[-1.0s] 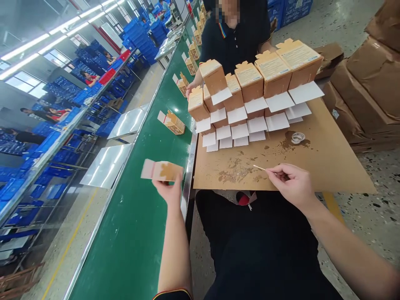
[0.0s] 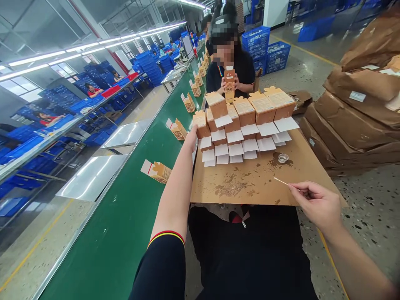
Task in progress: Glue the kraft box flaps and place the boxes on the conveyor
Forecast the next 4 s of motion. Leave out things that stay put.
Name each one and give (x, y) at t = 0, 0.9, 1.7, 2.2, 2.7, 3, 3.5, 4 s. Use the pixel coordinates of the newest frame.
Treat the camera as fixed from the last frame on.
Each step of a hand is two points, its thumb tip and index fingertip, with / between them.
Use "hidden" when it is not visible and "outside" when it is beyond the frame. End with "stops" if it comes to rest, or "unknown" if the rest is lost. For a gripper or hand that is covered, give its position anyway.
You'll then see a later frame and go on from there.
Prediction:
thin glue swab: (282, 182) (286, 159) (236, 192) (251, 191) (264, 184) (297, 188) (297, 174) (286, 159)
printed kraft box: (203, 141) (209, 177) (214, 182) (216, 186) (162, 184) (189, 135) stops
printed kraft box: hidden hidden hidden hidden (201, 125) (201, 125) (201, 123) (187, 153)
right hand: (286, 185)/(288, 190) (286, 164)/(286, 167) (242, 195)/(243, 203) (258, 193)/(259, 202) (270, 186)/(271, 193) (305, 190)/(302, 195) (306, 179)/(303, 180) (291, 162)/(292, 166)

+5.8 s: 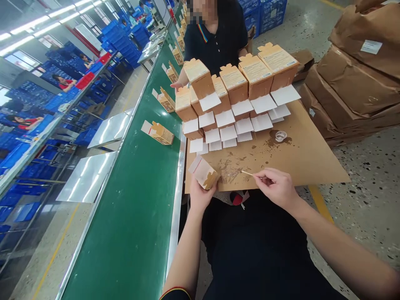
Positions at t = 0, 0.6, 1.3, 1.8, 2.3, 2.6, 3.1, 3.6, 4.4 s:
thin glue swab: (248, 173) (267, 164) (288, 170) (286, 133) (270, 146) (227, 183) (241, 173) (253, 166) (282, 156)
printed kraft box: (205, 173) (164, 107) stops
printed kraft box: (185, 103) (185, 103) (180, 105) (173, 146) (201, 167) (203, 168) (200, 171) (197, 173) (155, 153)
left hand: (214, 184)/(201, 172) (147, 181)/(121, 184) (178, 100)/(178, 106) (177, 156)/(174, 141) (211, 175)/(199, 165) (214, 176)/(201, 166) unknown
right hand: (253, 176)/(254, 185) (273, 166)/(277, 173) (297, 175)/(294, 178) (294, 136)/(293, 141) (274, 150)/(273, 155) (232, 184)/(235, 191) (248, 176)/(249, 184) (259, 169)/(260, 175) (288, 159)/(289, 163)

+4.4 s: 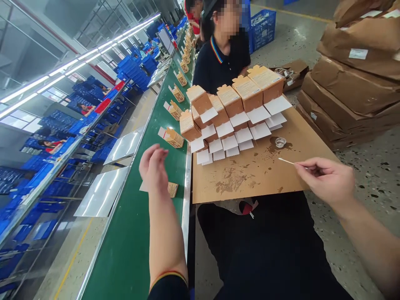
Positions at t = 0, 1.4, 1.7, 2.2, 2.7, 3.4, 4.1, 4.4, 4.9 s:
thin glue swab: (287, 162) (241, 182) (235, 192) (253, 179) (260, 173) (283, 171) (283, 170) (236, 187) (250, 179)
printed kraft box: (189, 125) (206, 176) (208, 178) (216, 183) (181, 185) (170, 148) stops
printed kraft box: (195, 137) (195, 137) (195, 137) (195, 137) (195, 137) (195, 137) (185, 164) (208, 174) (216, 178)
left hand: (156, 151)/(155, 148) (217, 181)/(203, 174) (220, 184)/(203, 175) (229, 191)/(216, 184) (199, 187)/(184, 185) (162, 172)/(157, 169) (192, 166)/(188, 158) (215, 177)/(206, 171) (230, 185)/(210, 178)
right hand: (293, 165)/(295, 168) (250, 183)/(251, 189) (239, 192)/(242, 198) (258, 181)/(261, 189) (264, 175)/(268, 181) (288, 173)/(291, 178) (287, 174)/(290, 178) (240, 187)/(244, 194) (255, 182)/(257, 188)

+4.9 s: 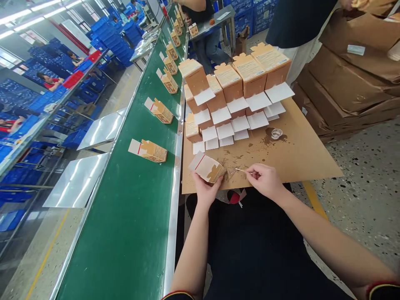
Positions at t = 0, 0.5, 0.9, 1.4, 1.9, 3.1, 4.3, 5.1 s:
thin glue swab: (241, 170) (249, 169) (263, 157) (278, 133) (292, 133) (238, 170) (274, 162) (278, 163)
printed kraft box: (208, 168) (177, 176) (147, 183) (164, 108) stops
printed kraft box: (193, 129) (193, 129) (193, 129) (193, 129) (180, 133) (208, 165) (158, 130) (158, 130)
printed kraft box: (194, 77) (194, 77) (194, 77) (194, 77) (194, 77) (194, 77) (194, 77) (196, 137)
right hand: (246, 173)/(247, 179) (253, 170)/(256, 176) (268, 158)/(270, 162) (282, 135)/(283, 138) (304, 138)/(301, 138) (245, 172)/(246, 180) (278, 165)/(279, 171) (285, 166)/(286, 172)

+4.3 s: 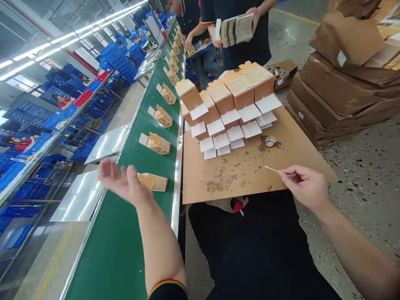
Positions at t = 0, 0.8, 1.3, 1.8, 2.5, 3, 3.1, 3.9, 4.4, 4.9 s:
thin glue swab: (272, 169) (275, 170) (229, 194) (233, 190) (245, 188) (263, 169) (272, 166) (274, 155) (240, 184) (241, 186)
printed kraft box: (189, 95) (194, 145) (197, 173) (196, 173) (206, 175) (148, 188) (149, 188) (161, 139) stops
printed kraft box: (189, 115) (189, 115) (189, 115) (189, 115) (189, 115) (189, 115) (189, 115) (185, 112) (204, 167) (203, 171)
right hand: (275, 171)/(278, 177) (282, 172)/(283, 179) (232, 193)/(235, 201) (241, 192)/(243, 201) (250, 191)/(255, 198) (268, 173)/(270, 179) (280, 170)/(280, 176) (282, 161)/(281, 167) (247, 185)/(249, 192) (244, 188)/(245, 194)

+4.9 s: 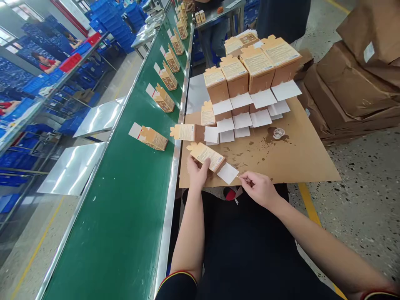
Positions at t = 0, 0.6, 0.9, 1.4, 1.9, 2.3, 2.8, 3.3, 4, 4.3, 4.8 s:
thin glue swab: (239, 176) (236, 176) (251, 174) (254, 172) (266, 170) (259, 168) (225, 171) (239, 161) (251, 168) (256, 164) (267, 162)
printed kraft box: (206, 155) (205, 160) (222, 165) (178, 168) (148, 162) stops
printed kraft box: (188, 133) (188, 133) (188, 133) (188, 133) (188, 133) (188, 140) (194, 154) (199, 152) (213, 161) (164, 166) (142, 168)
right hand: (242, 178)/(242, 184) (242, 179)/(244, 188) (258, 178)/(257, 186) (260, 176)/(260, 182) (271, 174)/(271, 180) (263, 170)/(265, 178) (230, 173)/(230, 179) (242, 164)/(243, 170) (257, 171)/(259, 178) (260, 168)/(262, 175) (275, 168)/(275, 173)

